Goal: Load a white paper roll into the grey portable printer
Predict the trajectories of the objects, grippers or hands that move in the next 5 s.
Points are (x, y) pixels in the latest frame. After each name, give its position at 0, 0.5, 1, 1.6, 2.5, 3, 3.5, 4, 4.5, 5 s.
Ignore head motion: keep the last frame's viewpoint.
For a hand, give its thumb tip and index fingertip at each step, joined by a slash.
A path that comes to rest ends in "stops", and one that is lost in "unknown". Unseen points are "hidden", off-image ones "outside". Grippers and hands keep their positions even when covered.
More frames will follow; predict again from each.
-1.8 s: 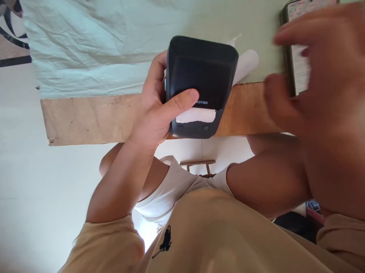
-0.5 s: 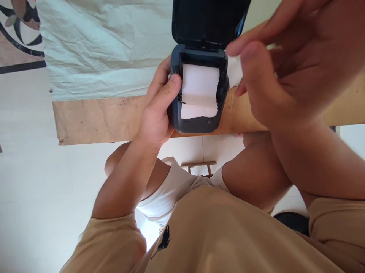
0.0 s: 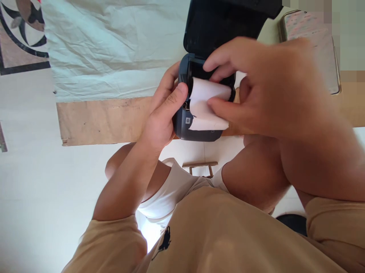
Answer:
grey portable printer: (204, 97) (198, 92) (199, 91) (199, 91) (199, 91) (199, 92) (198, 94) (194, 96) (203, 95) (205, 94)
thin white paper roll with wide core: (210, 95) (239, 67) (272, 37) stops
thick white paper roll with narrow core: (247, 71) (247, 71) (247, 71) (235, 85) (240, 93) (245, 87) (209, 72) (200, 86) (204, 96) (203, 121)
left hand: (187, 78)/(199, 66) (171, 74)/(186, 64) (170, 71)/(186, 62) (167, 72)/(187, 62) (176, 70)/(186, 63) (175, 68)/(185, 63) (177, 69)/(190, 66) (173, 70)/(182, 63) (198, 117)/(185, 55) (201, 107)/(192, 65)

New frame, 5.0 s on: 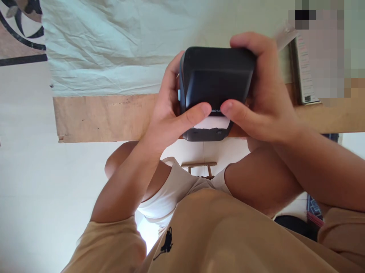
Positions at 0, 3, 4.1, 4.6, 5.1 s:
grey portable printer: (214, 93) (199, 83) (205, 83) (204, 81) (202, 88)
thin white paper roll with wide core: (287, 34) (287, 34) (255, 93) (225, 135) (233, 61)
thick white paper roll with narrow core: (212, 122) (247, 62) stops
left hand: (211, 106)/(202, 61) (153, 61)/(191, 80) (168, 56)/(194, 77) (177, 58)/(193, 73) (178, 71)/(200, 73)
right hand: (220, 106)/(230, 45) (302, 38)/outside (245, 106)/(247, 74) (227, 140)/(217, 118) (224, 89)/(236, 53)

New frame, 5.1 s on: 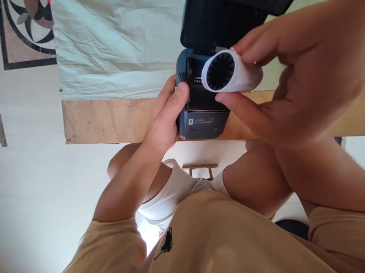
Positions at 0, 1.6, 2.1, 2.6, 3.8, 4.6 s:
grey portable printer: (203, 94) (204, 95) (205, 95) (206, 95) (206, 92) (213, 99)
thin white paper roll with wide core: (231, 71) (207, 97) (208, 98) (211, 119) (205, 118) (216, 93)
left hand: (181, 79)/(201, 80) (202, 110)/(182, 57) (200, 114)/(184, 58) (201, 118)/(185, 60) (158, 67)/(189, 95) (189, 73)/(209, 80)

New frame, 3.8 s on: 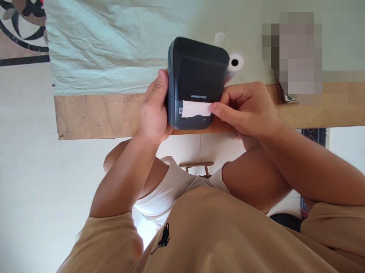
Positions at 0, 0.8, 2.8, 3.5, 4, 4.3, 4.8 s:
grey portable printer: (197, 84) (203, 89) (187, 82) (187, 83) stops
thin white paper roll with wide core: (197, 109) (205, 82) hidden (263, 57) stops
thick white paper roll with narrow core: (234, 64) (234, 64) (234, 64) (229, 75) (229, 95) stops
left hand: (152, 59)/(182, 87) (180, 64)/(199, 72) (162, 47)/(187, 56) (160, 57)/(194, 58) (161, 61)/(192, 61) (162, 61)/(194, 62) (166, 58)/(196, 60)
right hand: (207, 107)/(226, 118) (222, 78)/(215, 76) unknown

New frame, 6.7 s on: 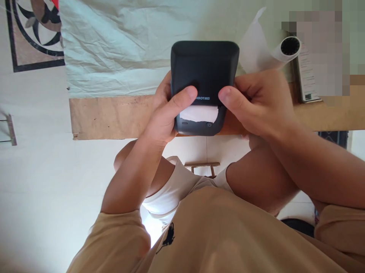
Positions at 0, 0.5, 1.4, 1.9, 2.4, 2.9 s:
grey portable printer: (204, 87) (205, 88) (210, 85) (211, 93) (212, 93) (205, 86)
thick white paper roll with narrow core: (198, 114) (203, 115) (209, 94) (213, 91) (215, 91) (264, 91)
left hand: (198, 79)/(192, 71) (203, 83)/(196, 74) (165, 56)/(199, 80) (182, 74)/(208, 78) (187, 70)/(210, 86) (178, 51)/(206, 67)
right hand: (217, 89)/(244, 108) (211, 105)/(236, 108) (242, 86)/(245, 111) (233, 81)/(225, 64) (217, 99)/(219, 81) (233, 106)/(237, 92)

